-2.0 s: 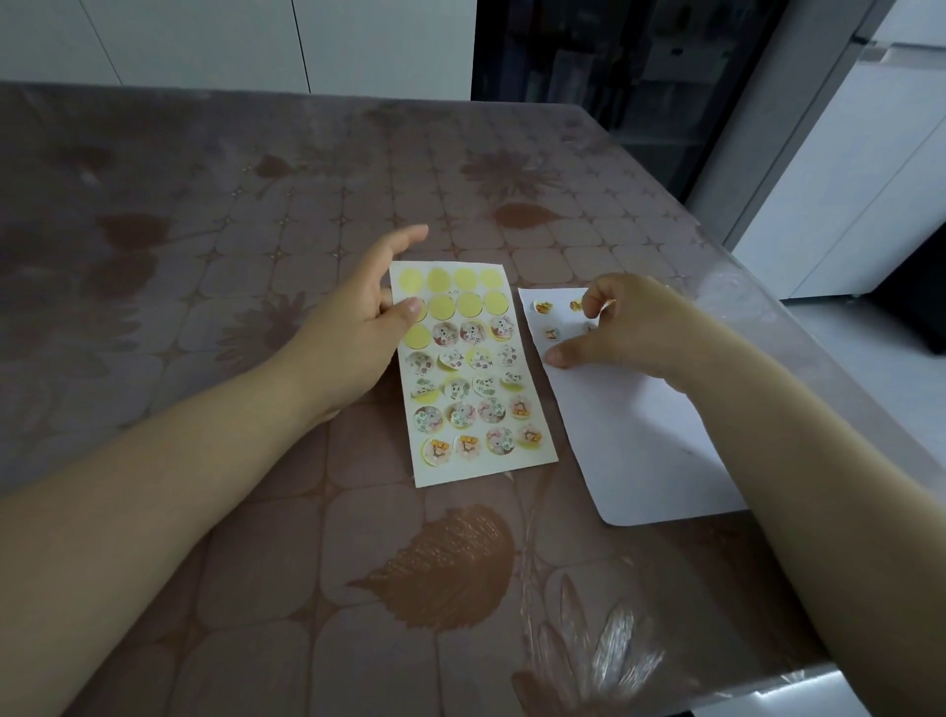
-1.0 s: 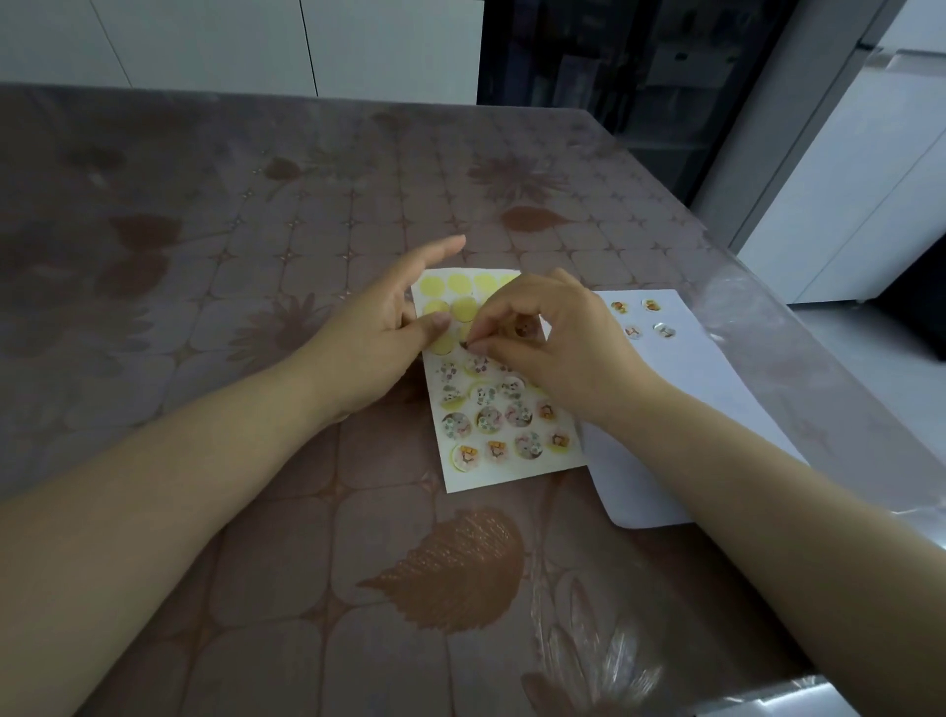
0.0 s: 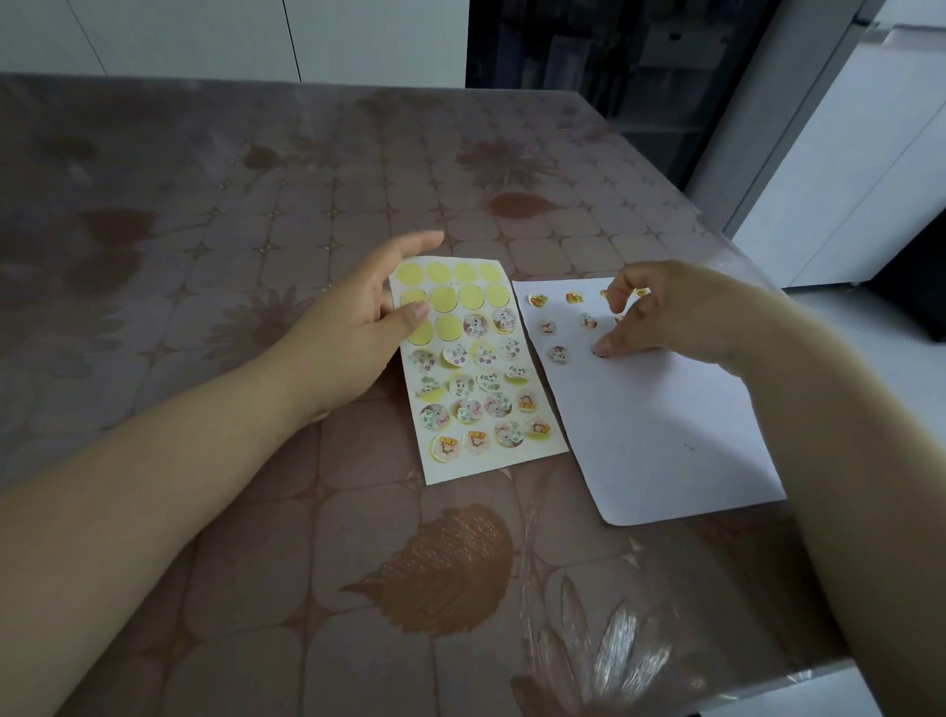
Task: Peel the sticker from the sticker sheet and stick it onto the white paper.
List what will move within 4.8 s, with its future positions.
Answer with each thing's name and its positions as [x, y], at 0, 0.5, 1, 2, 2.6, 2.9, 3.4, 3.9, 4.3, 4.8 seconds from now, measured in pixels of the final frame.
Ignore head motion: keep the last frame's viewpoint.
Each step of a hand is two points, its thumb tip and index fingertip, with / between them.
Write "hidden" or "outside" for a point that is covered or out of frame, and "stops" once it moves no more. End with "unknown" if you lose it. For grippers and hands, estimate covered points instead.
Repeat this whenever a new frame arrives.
white paper: [647, 395] [647, 395] [647, 395] [647, 395] [647, 395] [647, 395] [648, 375] stops
round pink cartoon sticker: [475, 324] [475, 324] [471, 324] [462, 335] [645, 326] [633, 345] stops
round pink cartoon sticker: [503, 319] [503, 319] [503, 319] [503, 319] [503, 319] [503, 319] [503, 319] [503, 319] [503, 319] [490, 302]
left hand: [432, 303]/[450, 233] [432, 303]/[455, 233] [425, 301]/[460, 240] [456, 350]/[465, 255] [451, 344]/[462, 253] [451, 345]/[462, 256] [452, 343]/[465, 254] [455, 338]/[464, 250] stops
right hand: [587, 353]/[605, 320] [585, 346]/[631, 328] [467, 334]/[469, 313] [460, 334]/[462, 329] [635, 334]/[641, 321] [622, 352]/[637, 314] [617, 342]/[641, 312] [615, 347]/[638, 320] [552, 259]/[578, 280] [494, 296]/[489, 295]

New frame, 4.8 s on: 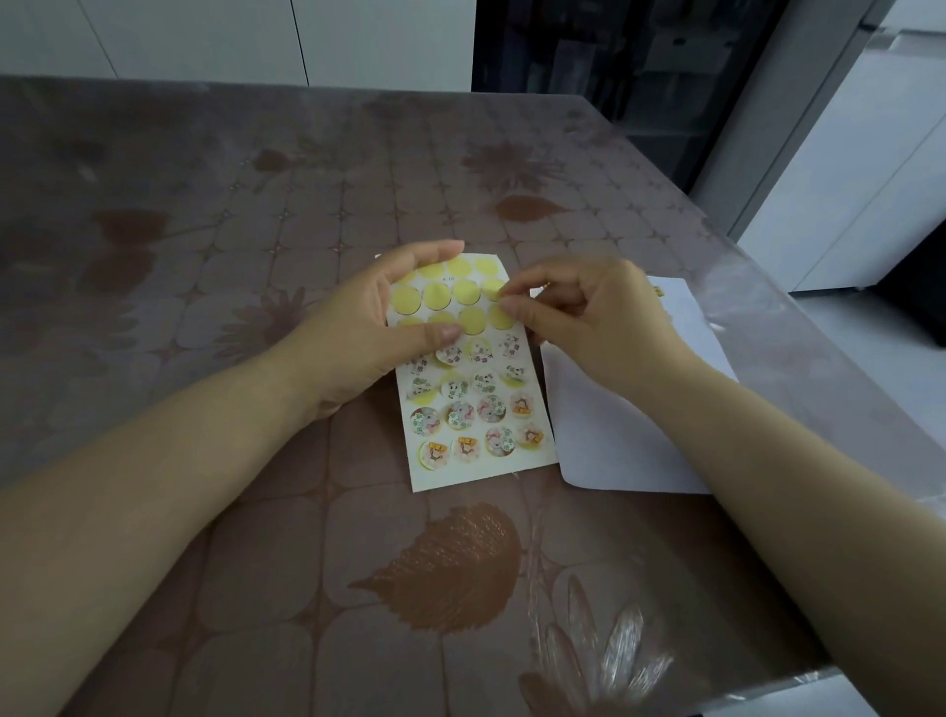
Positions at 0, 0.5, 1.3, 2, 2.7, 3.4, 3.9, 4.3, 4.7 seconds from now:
sticker sheet: [467, 370] [468, 371] [464, 377] [464, 376] [463, 376] [474, 352] [514, 414] [511, 417] [510, 420]
white paper: [628, 407] [628, 407] [628, 407] [628, 407] [628, 407] [654, 374] [611, 398] [602, 395] [594, 393]
round pink cartoon sticker: [501, 303] [515, 300] [672, 319] [681, 340] [685, 348] [685, 345] [607, 360] [617, 343] [636, 304]
left hand: [462, 334]/[470, 249] [458, 337]/[472, 262] [459, 341]/[475, 270] [456, 343]/[476, 269] [456, 344]/[475, 271] [462, 323]/[455, 214] [508, 376]/[470, 214] [512, 375]/[497, 207] [512, 380]/[508, 217]
right hand: [503, 298]/[498, 297] [520, 289]/[513, 302] [667, 330]/[652, 287] [669, 352]/[661, 325] [675, 358]/[663, 326] [671, 344]/[671, 339] [589, 358]/[597, 360] [600, 338]/[603, 346] [625, 289]/[629, 301]

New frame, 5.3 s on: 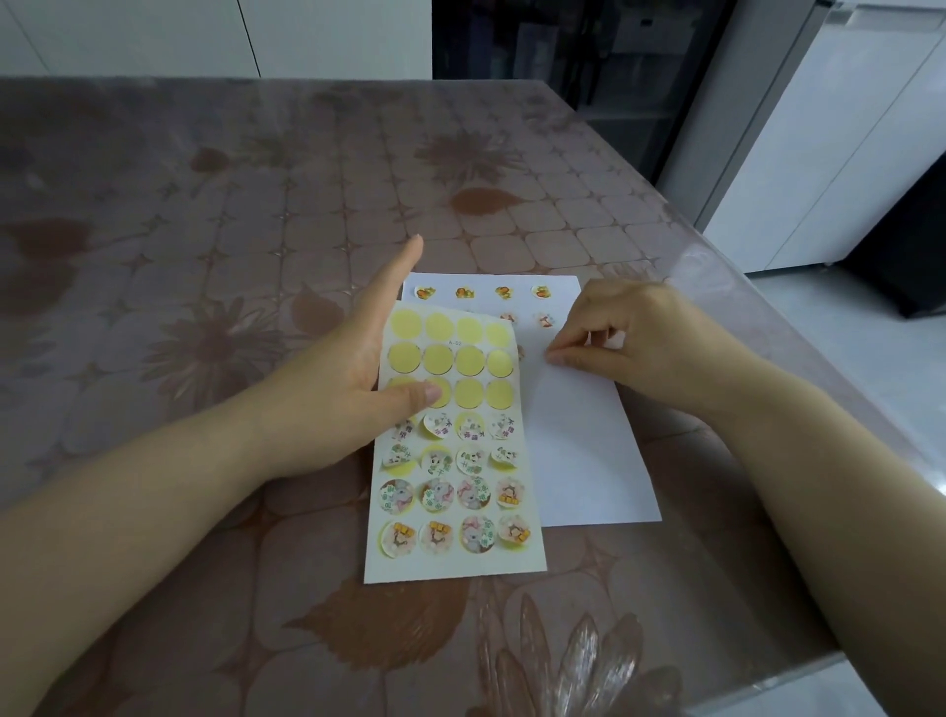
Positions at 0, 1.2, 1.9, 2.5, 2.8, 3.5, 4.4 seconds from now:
sticker sheet: [454, 430] [420, 367] [402, 342] [415, 353] [417, 355] [382, 292] [419, 315]
white paper: [547, 396] [581, 377] [557, 413] stops
round pink cartoon sticker: [554, 358] [605, 336] stops
round panda sticker: hidden [368, 366] [356, 326] [381, 329] [385, 305] [491, 379] [499, 414]
left hand: [452, 382]/[424, 217] [370, 320]/[363, 185] [375, 288]/[361, 197] [398, 350]/[406, 226] [396, 351]/[408, 233] [349, 301]/[272, 173] [387, 321]/[339, 190]
right hand: [549, 355]/[543, 352] [668, 354]/[607, 335] [359, 336]/[363, 335] [385, 329]/[383, 332] [391, 303]/[388, 303] [480, 373]/[485, 377] [438, 300]/[446, 285]

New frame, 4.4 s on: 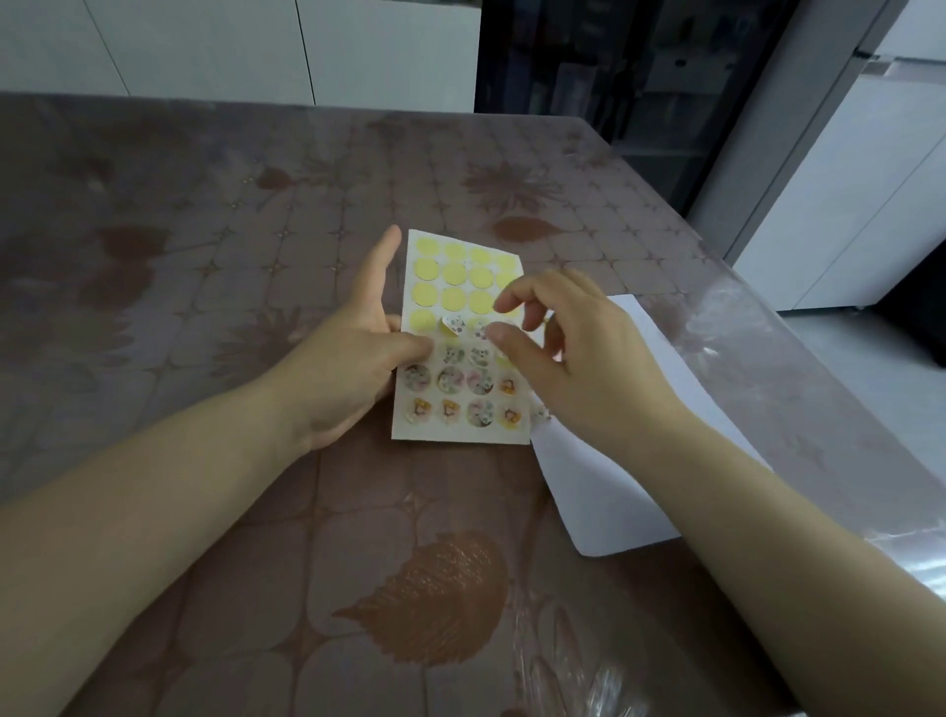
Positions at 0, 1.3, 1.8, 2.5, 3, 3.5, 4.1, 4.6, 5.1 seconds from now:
sticker sheet: [466, 334] [463, 374] [443, 336] [443, 334] [455, 335] [455, 335] [454, 339] [450, 363] [456, 377]
white paper: [613, 466] [613, 466] [613, 466] [613, 466] [613, 466] [619, 416] stops
round panda sticker: [454, 325] [472, 346] [625, 381] [600, 420] [583, 407] stops
round panda sticker: [480, 331] [480, 331] [480, 331] [480, 331] [480, 331] [480, 331] [468, 333] [473, 346] [502, 301]
left hand: [436, 337]/[402, 216] [460, 366]/[495, 306] [432, 341]/[456, 279] [432, 341]/[457, 280] [447, 348]/[475, 290] [450, 348]/[475, 284] [466, 348]/[474, 284] [477, 359]/[478, 293] [478, 382]/[486, 309]
right hand: [489, 322]/[495, 308] [480, 342]/[465, 335] [609, 382]/[601, 365] [582, 410]/[590, 408] [559, 391]/[607, 393] [552, 467]/[568, 347] [466, 329]/[460, 313] [466, 340]/[460, 339] [492, 293]/[500, 262]

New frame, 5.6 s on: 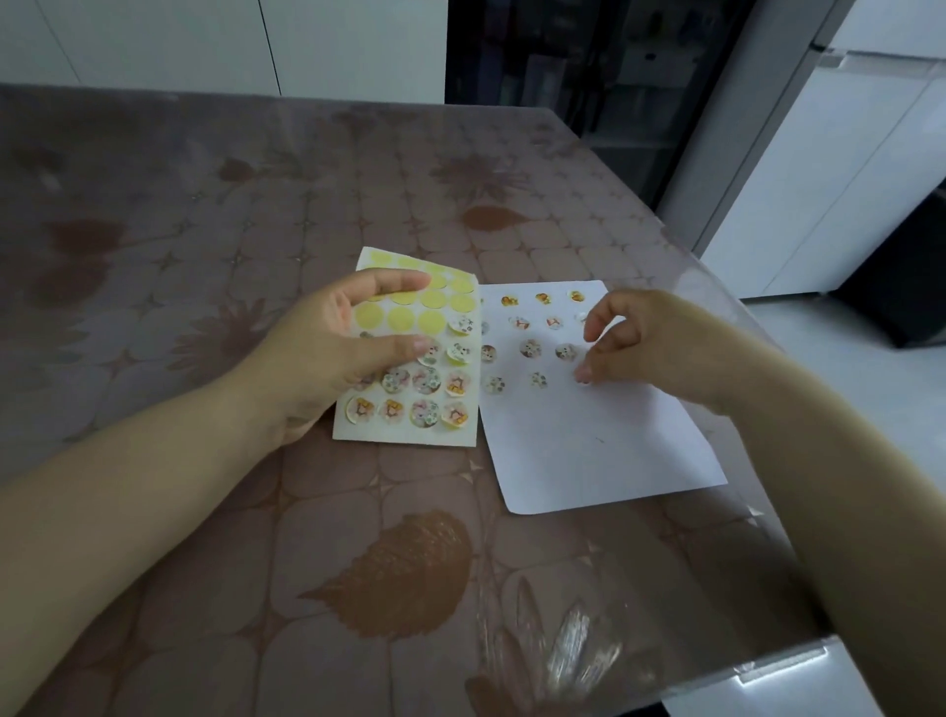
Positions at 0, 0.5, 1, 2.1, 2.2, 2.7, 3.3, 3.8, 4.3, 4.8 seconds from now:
sticker sheet: [415, 343] [413, 343] [415, 331] [415, 329] [414, 329] [413, 331] [425, 309] [423, 320] [431, 326] [397, 295]
round panda sticker: [461, 325] [461, 325] [459, 322] [626, 358] [626, 359] [616, 375] [615, 376] [615, 376] hidden hidden
round green panda sticker: hidden hidden hidden hidden hidden hidden hidden [386, 315] [414, 290] [530, 388]
left hand: [433, 349]/[439, 278] [433, 348]/[440, 279] [433, 344]/[438, 270] [388, 316]/[416, 238] [382, 317]/[408, 233] [384, 321]/[402, 230] [392, 302]/[383, 212] [392, 309]/[400, 223] [398, 353]/[428, 241] [360, 318]/[361, 219]
right hand: [568, 378]/[577, 349] [556, 383]/[587, 328] [449, 338]/[466, 318] [615, 354]/[618, 351] [614, 359]/[618, 358] [604, 370]/[608, 366] [543, 294]/[559, 313] [395, 314]/[389, 309] [416, 287]/[405, 284] [517, 379]/[517, 378]

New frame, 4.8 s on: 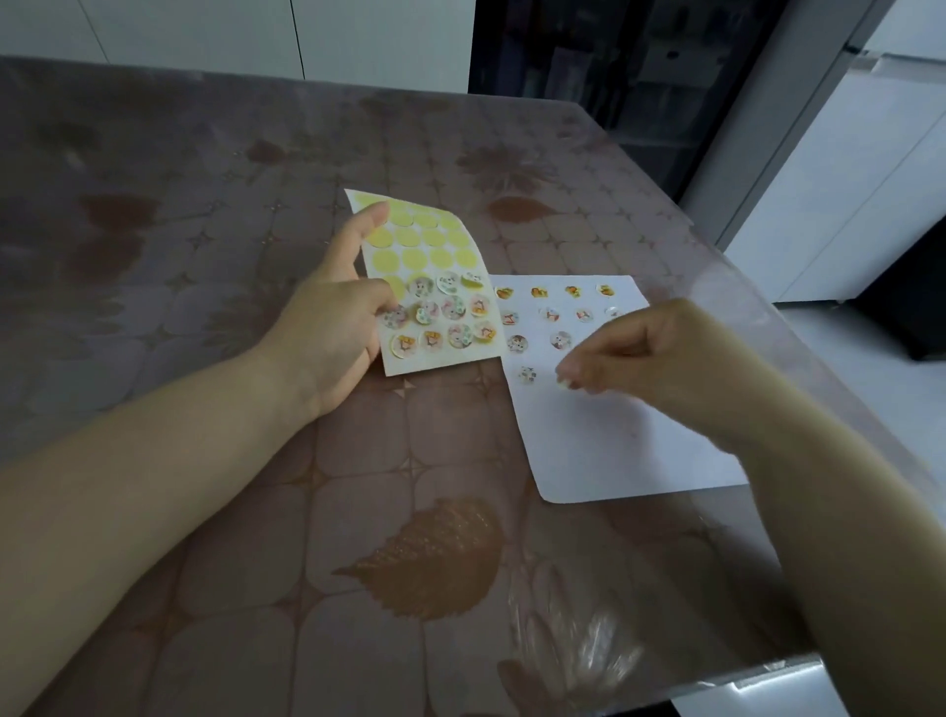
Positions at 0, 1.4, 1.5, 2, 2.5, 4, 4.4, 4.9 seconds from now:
sticker sheet: [430, 281] [436, 282] [441, 285] [451, 288] [451, 310] stops
round green panda sticker: [566, 378] [533, 405] stops
round green panda sticker: [421, 287] [421, 287] [421, 287] [453, 302] [451, 316] [586, 386] [578, 397] [579, 399]
left hand: [392, 302]/[397, 203] [398, 299]/[400, 202] [410, 300]/[409, 203] [457, 312]/[435, 204] [475, 336]/[440, 192] [438, 323]/[418, 193] [432, 324]/[418, 198] [434, 325]/[430, 202]
right hand: [552, 369]/[551, 368] [518, 399]/[542, 391] [522, 379]/[547, 376] [464, 305]/[448, 290] [448, 305]/[445, 309] [569, 396]/[577, 389] [561, 397]/[563, 385] [562, 395]/[612, 369]

